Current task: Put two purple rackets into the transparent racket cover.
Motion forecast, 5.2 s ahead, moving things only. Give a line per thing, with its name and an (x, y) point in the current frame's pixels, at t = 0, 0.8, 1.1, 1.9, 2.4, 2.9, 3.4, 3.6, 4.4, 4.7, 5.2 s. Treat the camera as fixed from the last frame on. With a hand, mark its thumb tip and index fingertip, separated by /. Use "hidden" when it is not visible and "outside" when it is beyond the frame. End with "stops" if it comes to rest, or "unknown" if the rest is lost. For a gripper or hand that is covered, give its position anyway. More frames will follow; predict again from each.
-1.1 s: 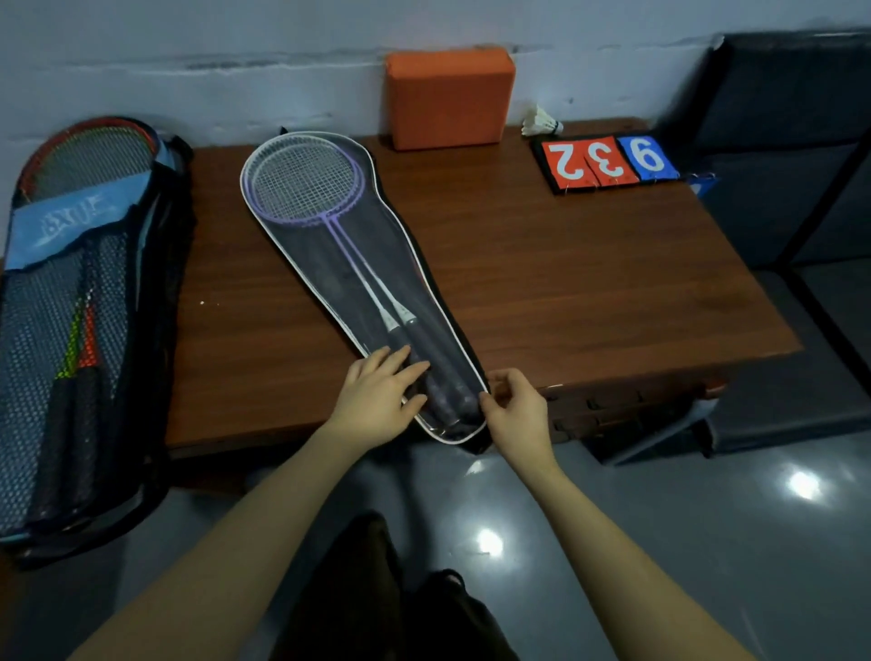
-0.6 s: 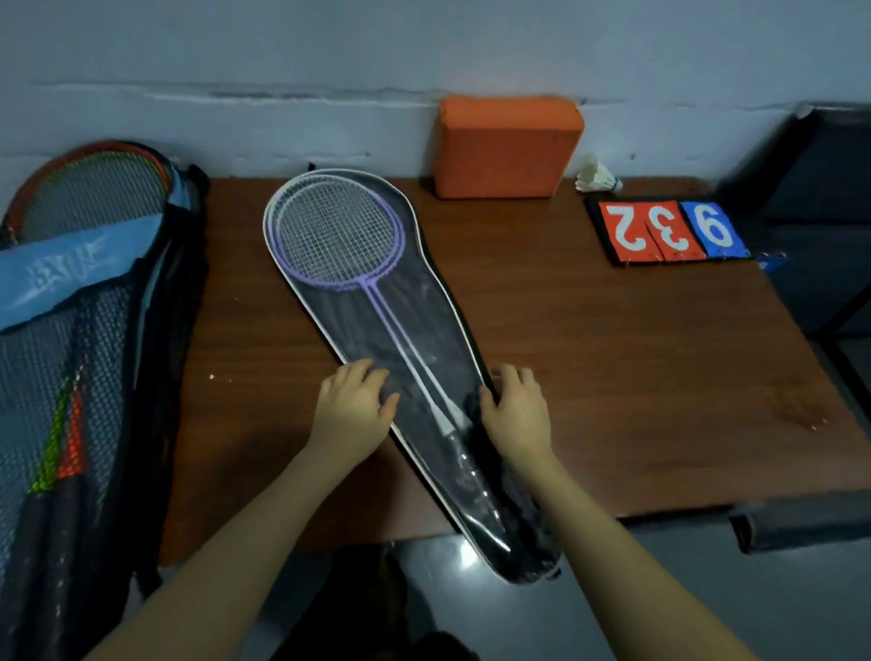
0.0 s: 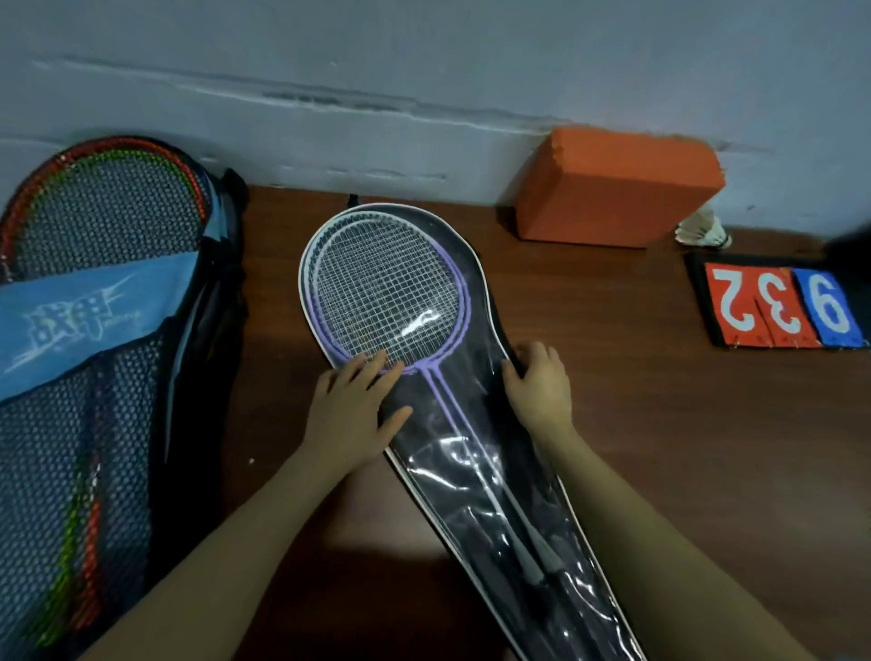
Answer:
transparent racket cover with two purple rackets: (456, 425) (440, 426) (459, 434) (469, 447) (463, 451) (463, 503) (456, 495) (447, 474) (450, 459) (461, 445) (490, 471)
left hand: (408, 406)/(396, 372) (443, 318)/(419, 295) (484, 290)/(443, 262) (473, 336)/(472, 316) (480, 330)/(467, 295) (500, 360)/(504, 348) (504, 353)/(492, 350) (493, 332)/(485, 330) (504, 367)/(500, 367) (493, 346)/(494, 342) (583, 452)/(583, 446)
right hand: (507, 362)/(519, 354) (477, 352)/(477, 345) (481, 367)/(480, 362) (500, 294)/(502, 295) (512, 344)/(503, 337) (521, 380)/(509, 374) (543, 423)/(541, 433) (554, 438)/(559, 449) (560, 442)/(565, 456) (610, 497)/(616, 509) (632, 509)/(644, 524)

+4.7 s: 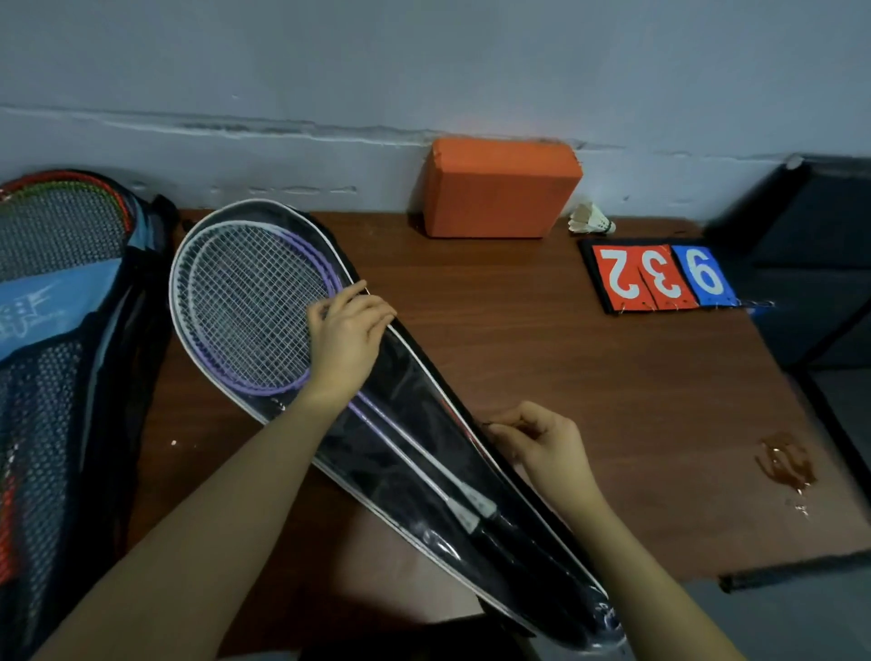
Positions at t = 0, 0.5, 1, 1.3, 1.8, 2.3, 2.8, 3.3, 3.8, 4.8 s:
transparent racket cover with two purple rackets: (370, 409) (400, 430) (418, 421) (451, 443) (445, 413) (429, 416) (395, 408) (388, 396) (370, 417) outside
left hand: (386, 315)/(390, 314) (466, 395)/(470, 393) (465, 372)/(468, 360) (577, 472)/(569, 461) (564, 408)/(564, 401) (557, 436)/(558, 430) (415, 437)/(348, 411) (374, 431)/(326, 382) (356, 456)/(314, 409) outside
right hand: (493, 432)/(494, 438) (510, 438)/(512, 444) (602, 479)/(609, 487) (616, 483)/(621, 485) (685, 506)/(707, 521) (619, 482)/(612, 452) (509, 414)/(511, 393) (465, 433)/(466, 395) (440, 443)/(441, 401) outside

